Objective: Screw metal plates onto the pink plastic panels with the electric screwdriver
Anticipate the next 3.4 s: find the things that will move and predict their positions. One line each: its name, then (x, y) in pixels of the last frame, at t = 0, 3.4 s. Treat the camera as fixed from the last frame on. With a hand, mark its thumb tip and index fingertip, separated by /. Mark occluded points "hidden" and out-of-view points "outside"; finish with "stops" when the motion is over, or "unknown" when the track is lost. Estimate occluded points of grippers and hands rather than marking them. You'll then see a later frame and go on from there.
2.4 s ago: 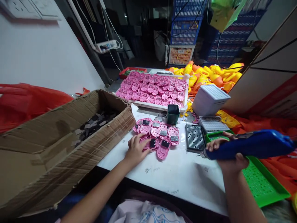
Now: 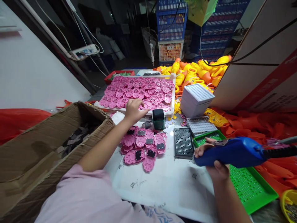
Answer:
blue electric screwdriver: (231, 154) (224, 143)
left hand: (148, 109)/(143, 108) outside
right hand: (217, 161)/(208, 141) (224, 149)/(214, 144)

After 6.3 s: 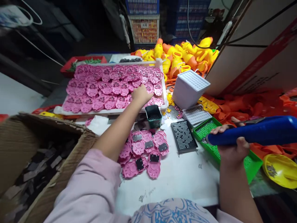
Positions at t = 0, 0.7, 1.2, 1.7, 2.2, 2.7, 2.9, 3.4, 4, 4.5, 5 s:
blue electric screwdriver: (255, 133) (267, 137) (250, 142) (243, 142) (239, 144) (243, 143) (244, 144) (251, 139) (247, 142) (240, 142) (236, 142)
pink plastic panel: hidden (153, 85) (182, 180) (179, 176) (179, 176) (179, 176) (179, 176) (179, 176) (183, 176) stops
grey metal plate: hidden hidden hidden hidden hidden (136, 117) (134, 114) (178, 169) (186, 176) (186, 174) (187, 173)
left hand: (155, 91)/(143, 88) (161, 96)/(149, 82) (177, 192)/(176, 178) (169, 165)/(167, 156) (145, 128)/(140, 121) (137, 121)/(138, 115) (136, 119)/(137, 114) (179, 171)/(181, 164) (183, 174)/(187, 174) (187, 180)/(188, 176) (186, 179)/(189, 176)
right hand: (241, 138)/(233, 126) (245, 146)/(229, 131) (243, 149)/(231, 133) (244, 150)/(229, 130) (239, 151)/(226, 129) (236, 150)/(225, 134) (237, 150)/(226, 139) (237, 148)/(227, 131) stops

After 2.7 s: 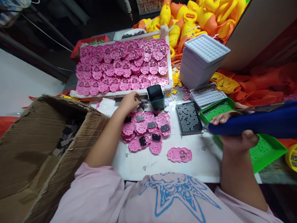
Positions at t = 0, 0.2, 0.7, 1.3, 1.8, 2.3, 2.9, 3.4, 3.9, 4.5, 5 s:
blue electric screwdriver: (258, 124) (259, 124) (270, 119) (264, 122) (254, 123) (247, 123) (242, 123) (252, 123) (234, 119) (235, 119) (225, 127)
pink plastic panel: (180, 155) (180, 155) (180, 155) (184, 155) (185, 154) (186, 155) (187, 155) (189, 153) (187, 149) stops
grey metal plate: (139, 99) (135, 95) (177, 148) (186, 155) (186, 153) (188, 152) (188, 153) (188, 151) (186, 147) stops
left hand: (141, 103)/(141, 98) (137, 100)/(139, 96) (177, 150)/(181, 144) (184, 153)/(188, 153) (187, 158)/(189, 155) (186, 158)/(190, 155) (186, 158)/(189, 156) (187, 156)/(189, 155) (187, 152)/(189, 151) stops
right hand: (246, 132)/(236, 114) (246, 132)/(236, 119) (248, 129)/(239, 110) (246, 131)/(239, 110) (248, 130)/(238, 111) (247, 130)/(237, 108) (248, 130)/(237, 104) (269, 128)/(242, 116) (242, 121)/(229, 104) (235, 125)/(221, 116) unknown

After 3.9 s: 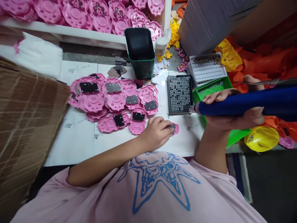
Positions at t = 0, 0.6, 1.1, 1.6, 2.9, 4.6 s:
blue electric screwdriver: (248, 103) (255, 103) (240, 113) (225, 124) (224, 128) (224, 123)
left hand: (171, 133)/(173, 131) (171, 132)/(173, 129) (171, 132)/(173, 130) (171, 132)/(173, 131) (174, 131)/(173, 131) (170, 130)/(169, 125)
right hand: (262, 108)/(250, 81) (251, 112)/(232, 98) unknown

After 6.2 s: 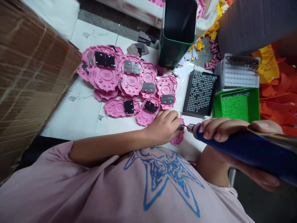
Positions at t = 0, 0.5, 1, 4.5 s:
blue electric screwdriver: (248, 149) (262, 135) (272, 124) hidden

